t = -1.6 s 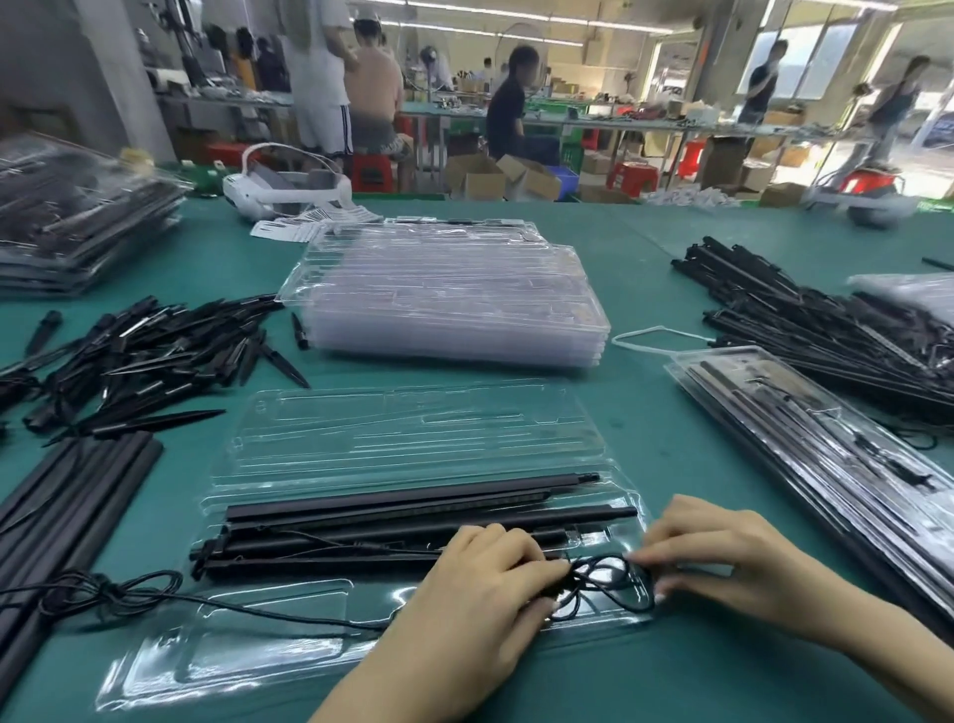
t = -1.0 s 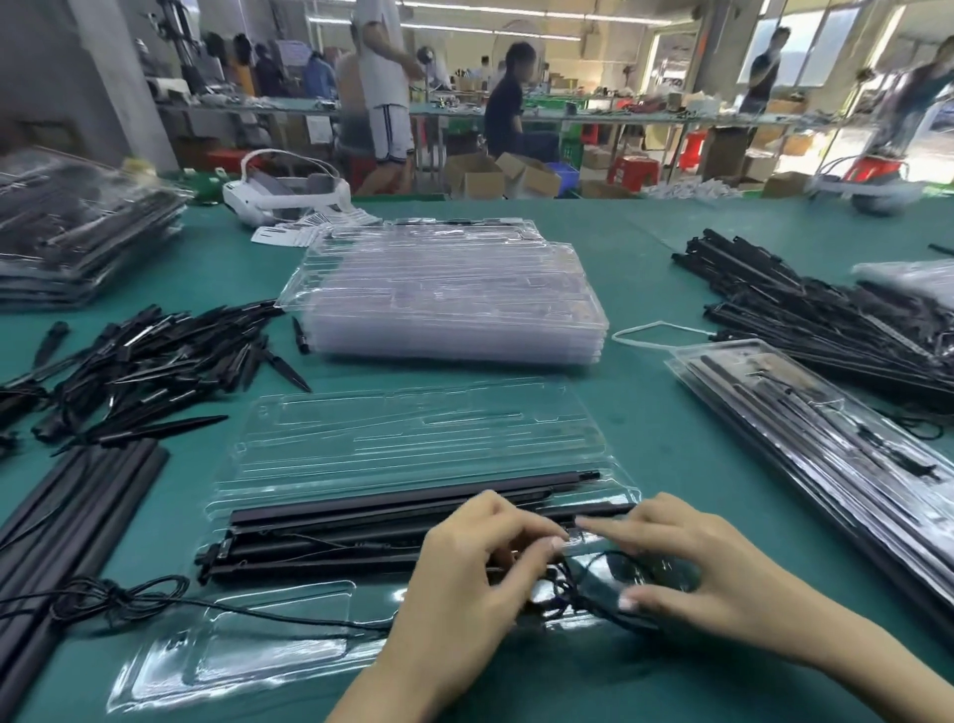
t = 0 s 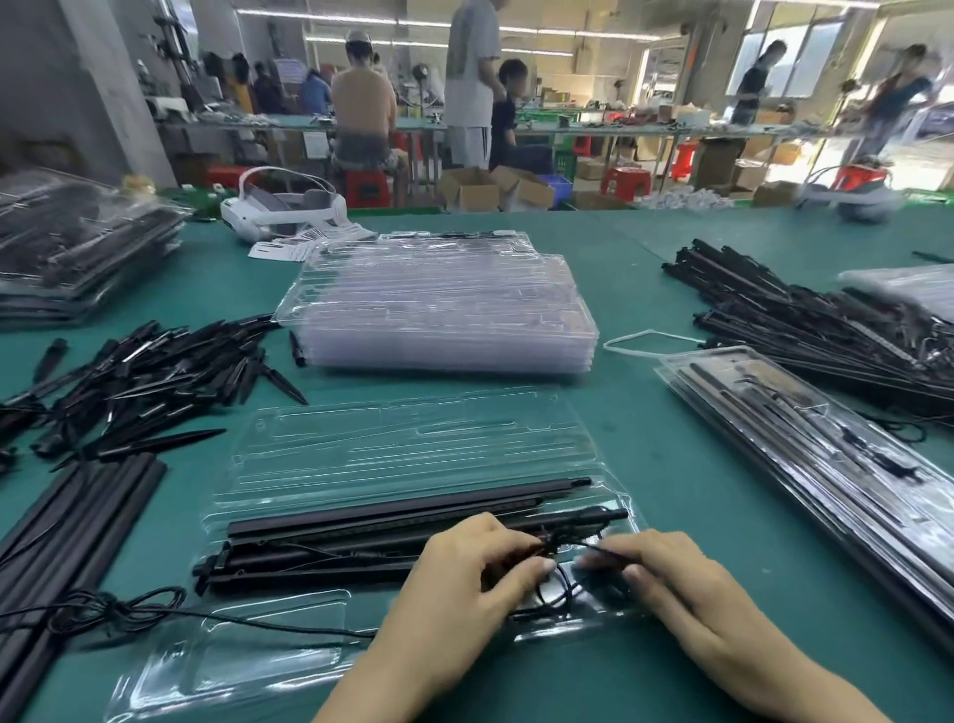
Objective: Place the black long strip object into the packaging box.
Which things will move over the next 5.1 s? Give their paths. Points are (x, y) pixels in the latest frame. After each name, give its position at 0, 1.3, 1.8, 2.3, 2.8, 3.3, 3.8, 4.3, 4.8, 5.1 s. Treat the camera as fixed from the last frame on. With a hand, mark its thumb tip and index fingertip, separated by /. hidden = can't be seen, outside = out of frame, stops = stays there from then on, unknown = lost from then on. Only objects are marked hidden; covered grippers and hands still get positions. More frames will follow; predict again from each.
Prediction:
black cable with inline switch: (555, 584) (537, 589) (467, 617) (470, 616) (468, 615) (462, 619) (462, 620) (467, 618) (468, 618) (545, 605)
left hand: (554, 558)/(556, 555) (540, 567)/(518, 495) (437, 611)/(457, 581) (456, 571)/(489, 557) (461, 553)/(485, 495) (456, 549)/(478, 496) (456, 550)/(478, 493) (456, 551)/(480, 491) (458, 551)/(493, 501) (545, 605)/(568, 541)
right hand: (623, 574)/(582, 550) (611, 543)/(578, 523) (707, 503)/(663, 502) (699, 508)/(652, 482) (681, 523)/(640, 485) (631, 519)/(606, 494) (616, 559)/(598, 510) (570, 553)/(582, 560) (564, 567)/(551, 561) (556, 567)/(566, 570)

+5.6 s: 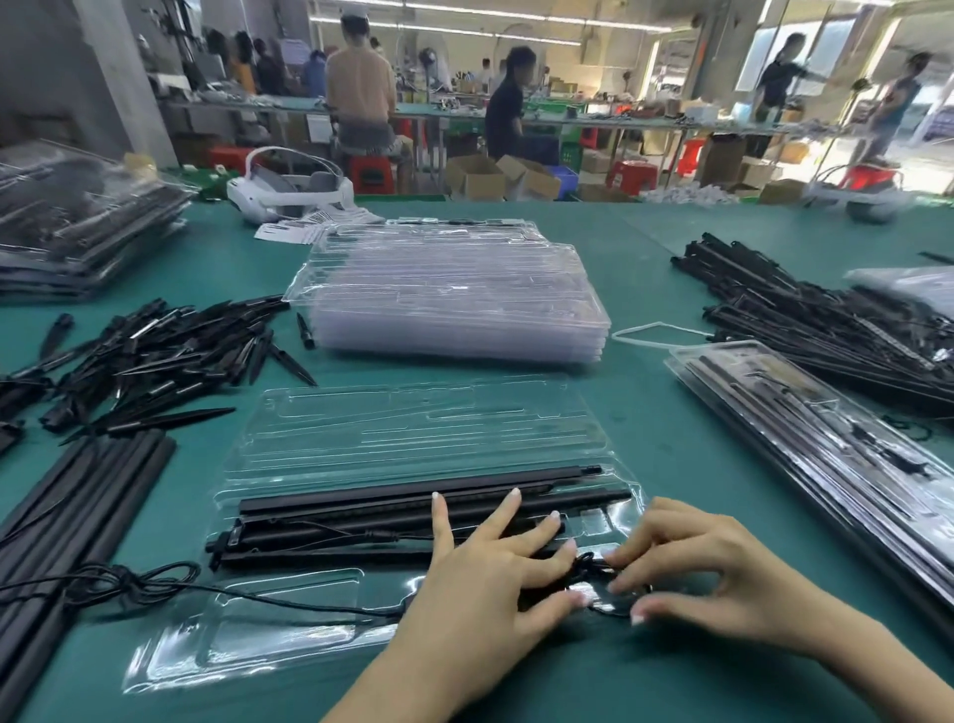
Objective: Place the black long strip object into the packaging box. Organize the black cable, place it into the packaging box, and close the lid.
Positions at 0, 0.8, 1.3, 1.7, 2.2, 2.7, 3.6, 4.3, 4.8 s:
clear plastic clamshell box: (416, 517) (416, 517) (416, 517) (432, 505) (427, 560) (438, 549) (445, 550) (444, 546) (416, 546)
black cable with inline switch: (578, 578) (586, 580) (418, 610) (422, 602) (425, 596) (458, 605) stops
left hand: (586, 589)/(586, 534) (571, 576)/(586, 523) (606, 635)/(626, 540) (600, 635)/(622, 540) (587, 623)/(614, 536) (104, 585)/(150, 519) (108, 559)/(139, 521) (302, 551)/(308, 474) (68, 495)/(109, 470)
right hand: (622, 608)/(609, 588) (622, 583)/(608, 575) (609, 489)/(600, 521) (570, 354)/(567, 362) (604, 526)/(543, 479) (515, 573)/(529, 530) (505, 575)/(518, 519) (492, 534)/(492, 490) (438, 539)/(430, 479)

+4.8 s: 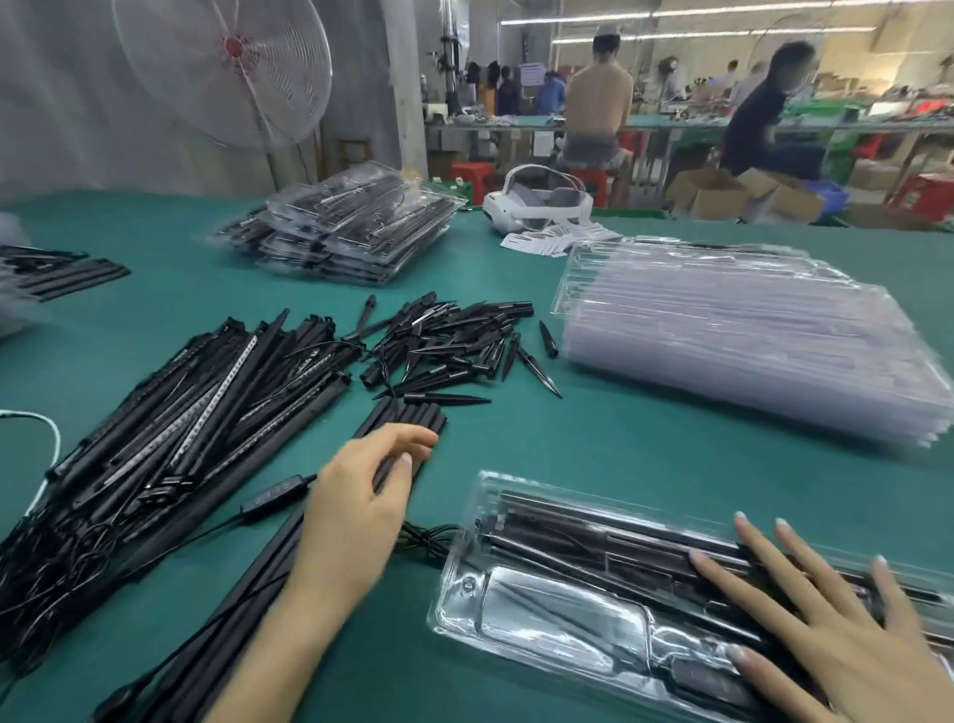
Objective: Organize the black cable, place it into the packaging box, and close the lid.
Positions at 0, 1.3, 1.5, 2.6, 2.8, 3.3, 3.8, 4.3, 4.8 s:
clear plastic clamshell box: (701, 614) (725, 625) (720, 629) (666, 624) (667, 617) (670, 619) (661, 618) stops
left hand: (412, 455)/(441, 443) (620, 546)/(644, 486) (619, 579)/(640, 511) (834, 664)/(841, 556) (839, 663)/(841, 552) (840, 662)/(843, 557) (839, 664)/(842, 561) (846, 669)/(845, 564) outside
right hand: (722, 615)/(703, 539) (723, 644)/(701, 592) (763, 668)/(714, 549) outside outside outside outside outside outside

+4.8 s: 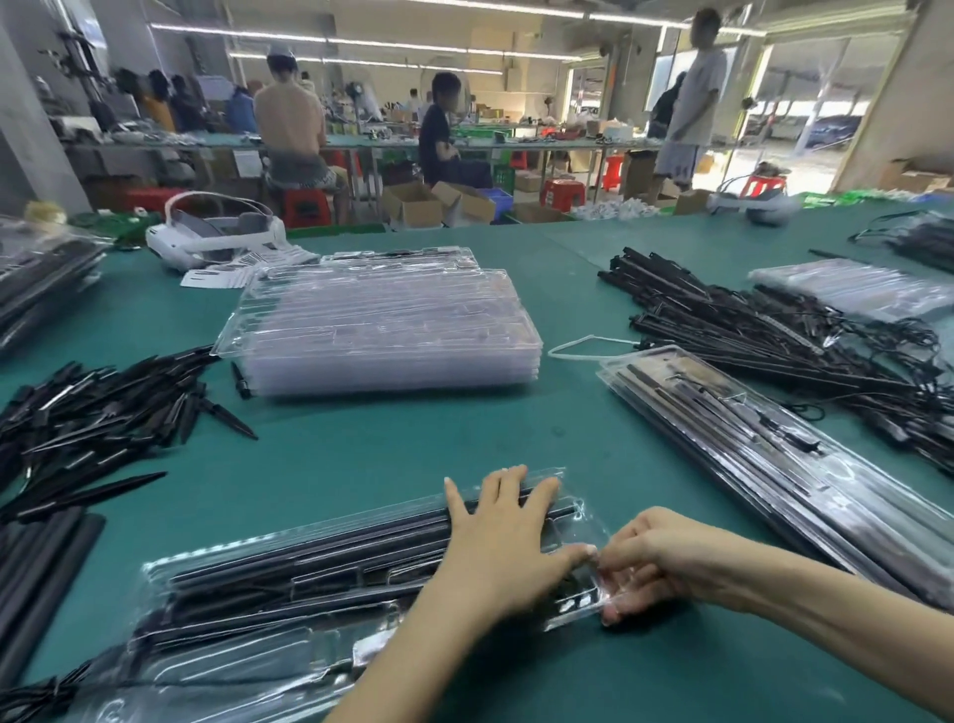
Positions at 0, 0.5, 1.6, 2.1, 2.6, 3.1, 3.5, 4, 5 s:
clear plastic clamshell box: (358, 604) (365, 602) (369, 587) (375, 596) (381, 603) (400, 602) (349, 635) (383, 613) (394, 611)
black cable with inline switch: (373, 651) (373, 651) (373, 651) (373, 651) (373, 651) (373, 651) (373, 651) (379, 672) (404, 668)
left hand: (592, 541)/(557, 470) (588, 532)/(554, 466) (592, 540)/(539, 471) (595, 542)/(549, 477) (549, 486)/(514, 427) (136, 721)/outside outside outside (118, 690)/(107, 692)
right hand: (590, 574)/(607, 592) (589, 565)/(598, 582) (602, 578)/(605, 590) (585, 569)/(605, 583) (584, 566)/(602, 584) (598, 549)/(637, 559) (214, 721)/(177, 642) outside outside

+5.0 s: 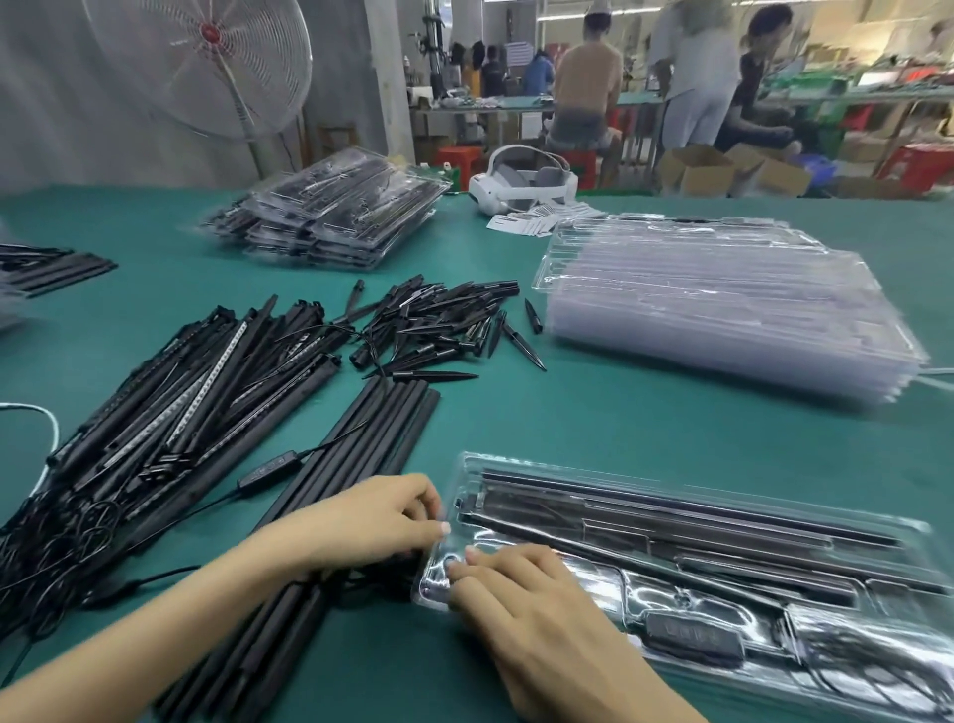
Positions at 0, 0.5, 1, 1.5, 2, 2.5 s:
clear plastic clamshell box: (693, 584) (699, 587) (717, 590) (711, 589) (713, 585) (704, 593)
left hand: (453, 524)/(444, 521) (433, 581)/(411, 573) (469, 562)/(448, 555) (460, 578)/(487, 516) (457, 582)/(475, 523) (453, 594)/(464, 550)
right hand: (491, 585)/(455, 612) (469, 662)/(455, 643) (467, 615)/(462, 554) (460, 629)/(493, 561) (463, 632)/(488, 574) (461, 634)/(487, 576)

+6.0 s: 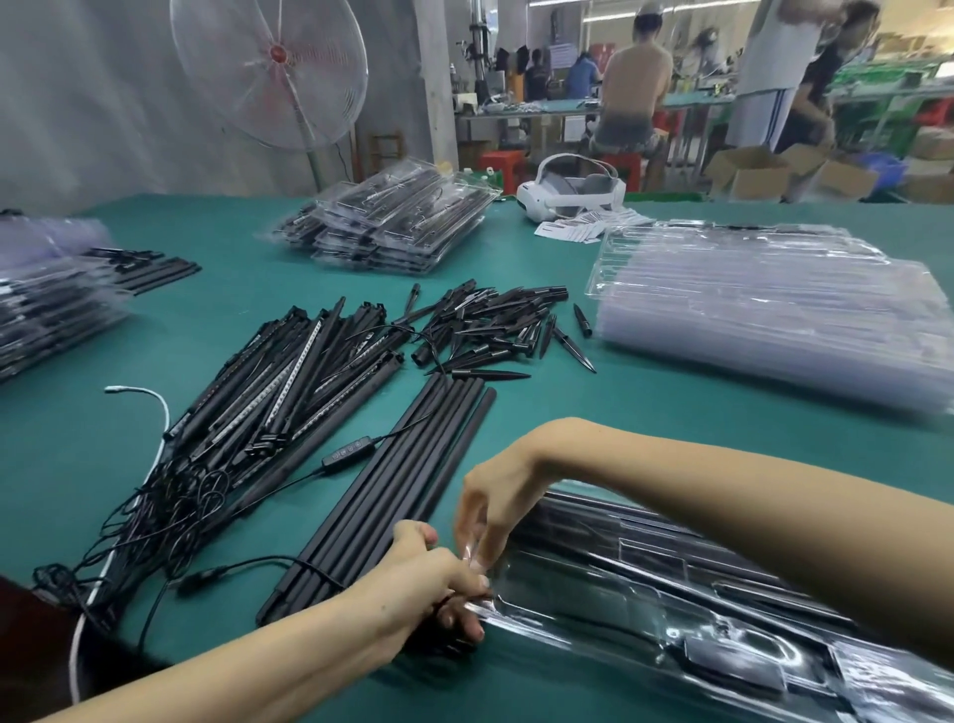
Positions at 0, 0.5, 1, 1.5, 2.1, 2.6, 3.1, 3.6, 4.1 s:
clear plastic clamshell box: hidden hidden (703, 608) (696, 607) (701, 611) (717, 615) (731, 608) (750, 594) (703, 571)

